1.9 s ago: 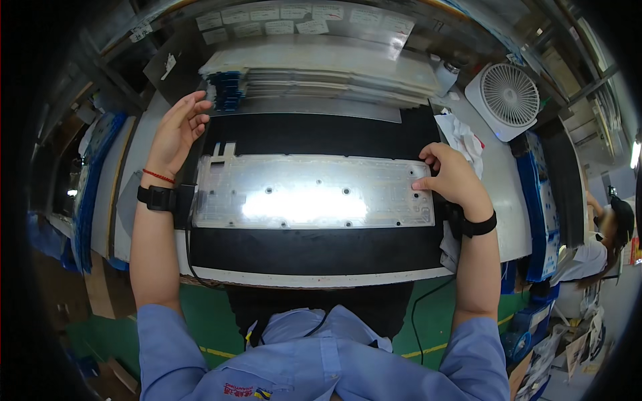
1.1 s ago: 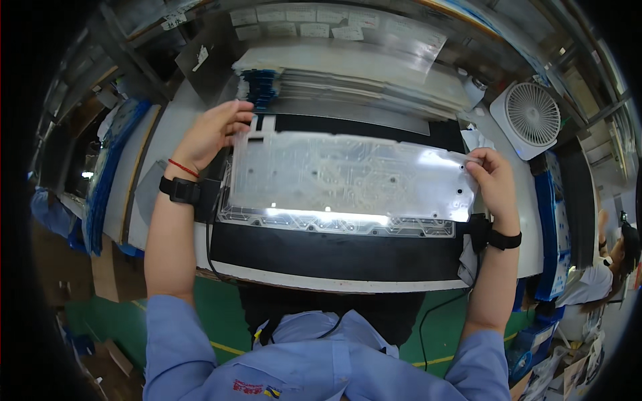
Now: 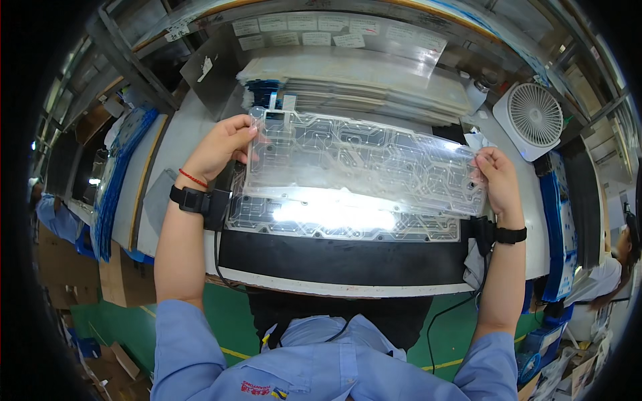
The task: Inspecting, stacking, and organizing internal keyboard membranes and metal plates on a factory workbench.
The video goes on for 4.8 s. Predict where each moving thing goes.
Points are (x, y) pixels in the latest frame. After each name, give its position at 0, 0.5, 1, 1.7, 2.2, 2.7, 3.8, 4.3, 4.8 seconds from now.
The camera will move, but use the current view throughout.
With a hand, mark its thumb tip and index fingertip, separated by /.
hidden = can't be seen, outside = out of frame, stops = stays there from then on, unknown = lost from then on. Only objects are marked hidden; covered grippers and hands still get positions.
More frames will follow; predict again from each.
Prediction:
clear keyboard membrane sheet: (363, 158) (364, 140) (370, 143) (367, 127) hidden hidden hidden hidden hidden
clear keyboard membrane sheet: hidden (364, 183) (364, 183) (364, 183) (364, 183) (360, 183) (359, 173) (362, 167) (362, 144)
left hand: (253, 127)/(260, 130) (238, 111)/(248, 114) (215, 105)/(229, 112) (238, 108)/(249, 101) (216, 86)/(228, 75) (232, 110)/(245, 109) (255, 132)/(260, 123) (253, 126)/(260, 123) (245, 118)/(254, 117)
right hand: (479, 157)/(476, 154) (492, 145)/(484, 148) (510, 146)/(496, 142) (486, 157)/(490, 130) (489, 149)/(489, 134) (456, 190)/(461, 165) (468, 170)/(463, 161) (471, 162)/(469, 158) (484, 150)/(478, 148)

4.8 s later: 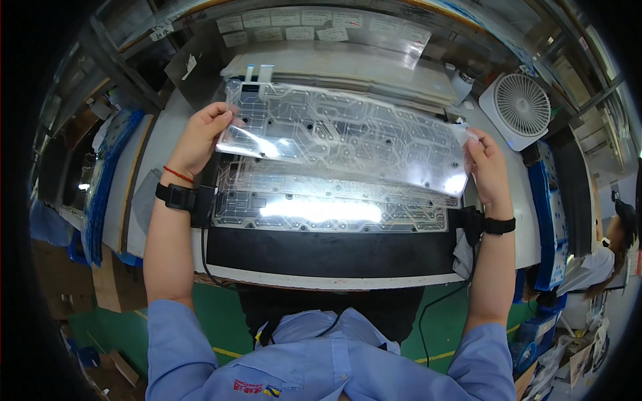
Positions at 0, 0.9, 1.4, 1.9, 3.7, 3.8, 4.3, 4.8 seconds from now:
clear keyboard membrane sheet: (346, 135) (345, 123) (331, 149) (328, 137) hidden hidden hidden hidden
clear keyboard membrane sheet: (343, 182) (343, 182) (343, 182) (343, 182) (343, 182) (343, 182) (343, 182) (349, 171)
left hand: (230, 113)/(239, 112) (222, 104)/(232, 93) (227, 111)/(233, 108) (211, 106)/(219, 100) (241, 128)/(245, 124) (242, 130)/(247, 126) (242, 125)/(241, 120) (231, 115)/(240, 114)
right hand: (471, 140)/(465, 139) (483, 138)/(481, 125) (480, 137)/(473, 129) (485, 134)/(475, 129) (458, 151)/(455, 147) (458, 150)/(455, 147) (457, 151)/(455, 146) (453, 156)/(461, 147)

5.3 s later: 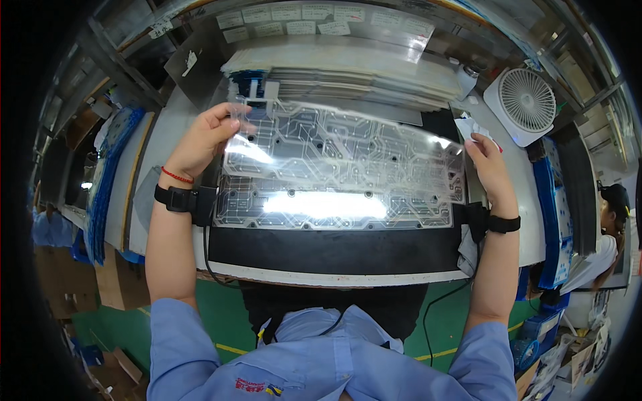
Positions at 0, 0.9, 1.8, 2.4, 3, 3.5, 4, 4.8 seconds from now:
clear keyboard membrane sheet: (346, 150) (354, 117) (344, 78) hidden hidden hidden hidden hidden
clear keyboard membrane sheet: (333, 204) (333, 204) (333, 204) (333, 204) (338, 194) (346, 189) (347, 142) (353, 123)
left hand: (238, 122)/(248, 111) (216, 110)/(226, 98) (204, 93)/(216, 81) (211, 99)/(224, 89) (225, 85)/(248, 72) (209, 82)/(225, 75) (237, 111)/(245, 112) (222, 99)/(231, 99)
right hand: (469, 140)/(470, 138) (494, 129)/(489, 122) (491, 130)/(485, 121) (438, 197)/(440, 161) (437, 185)/(441, 165) (447, 162)/(447, 156) (468, 143)/(468, 132) (488, 131)/(479, 135)

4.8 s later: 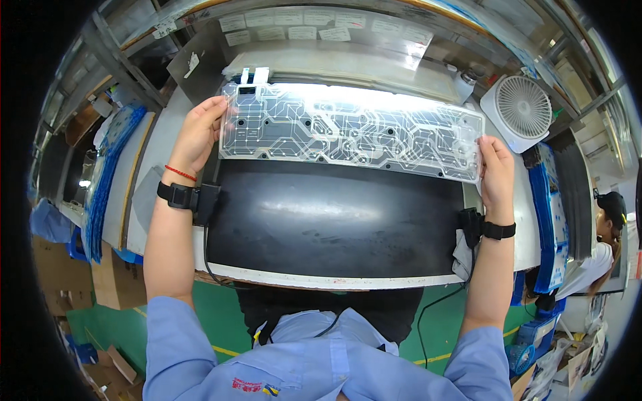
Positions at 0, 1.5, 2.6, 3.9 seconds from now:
clear keyboard membrane sheet: (351, 128) (354, 96) hidden hidden
stack of keyboard membranes with blue tabs: (346, 77) (346, 77) (346, 77) (299, 61)
left hand: (223, 101)/(232, 101) (214, 99)/(226, 89) (217, 73)/(222, 67) (263, 78)/(273, 35)
right hand: (484, 137)/(475, 141) (491, 136)/(490, 124) (489, 134)/(483, 129) (353, 96)/(349, 57)

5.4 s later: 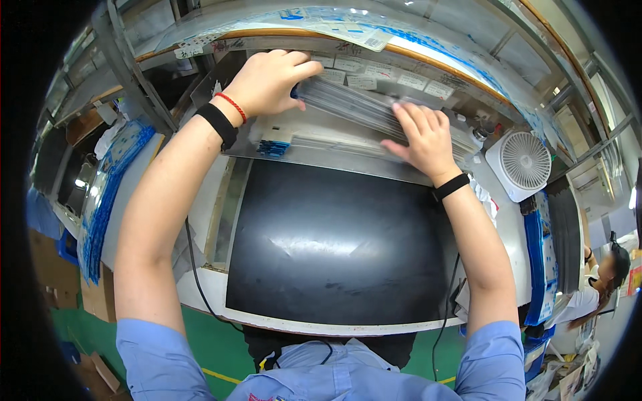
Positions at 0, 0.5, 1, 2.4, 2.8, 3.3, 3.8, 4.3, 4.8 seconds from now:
stack of keyboard membranes with blue tabs: (356, 108) (361, 112) (372, 220) (377, 228) (368, 250) (366, 253) (366, 248) (361, 277) (366, 238)
left hand: (298, 102)/(316, 71) (296, 107)/(311, 78) (293, 227)/(312, 177) (232, 189)/(258, 179) (216, 209)/(240, 197) (196, 217)/(219, 188) (210, 203)/(243, 177) (209, 210)/(251, 180) (223, 203)/(246, 183)
right hand: (394, 138)/(400, 106) (417, 134)/(423, 103) (432, 251)/(436, 202) (521, 240)/(509, 212) (525, 275)/(507, 235) (485, 289)/(514, 236) (492, 287)/(505, 225) (490, 289)/(504, 222) (491, 241)/(495, 217)

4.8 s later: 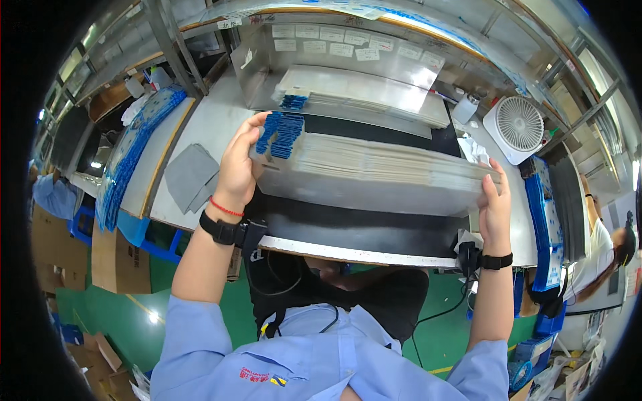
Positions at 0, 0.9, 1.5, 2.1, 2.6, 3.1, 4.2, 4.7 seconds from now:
left hand: (253, 129)/(272, 117) (232, 118)/(254, 106) (248, 142)/(261, 116) (255, 134)/(269, 116) (241, 123)/(263, 110) (258, 137)/(271, 112) (233, 133)/(268, 122) (227, 131)/(276, 121)
right hand: (485, 178)/(489, 161) (500, 171)/(490, 154) (492, 171)/(484, 156) (493, 166)/(482, 155) (498, 165)/(489, 147) (487, 167)/(482, 150) (497, 181)/(488, 153) (492, 171)/(483, 148)

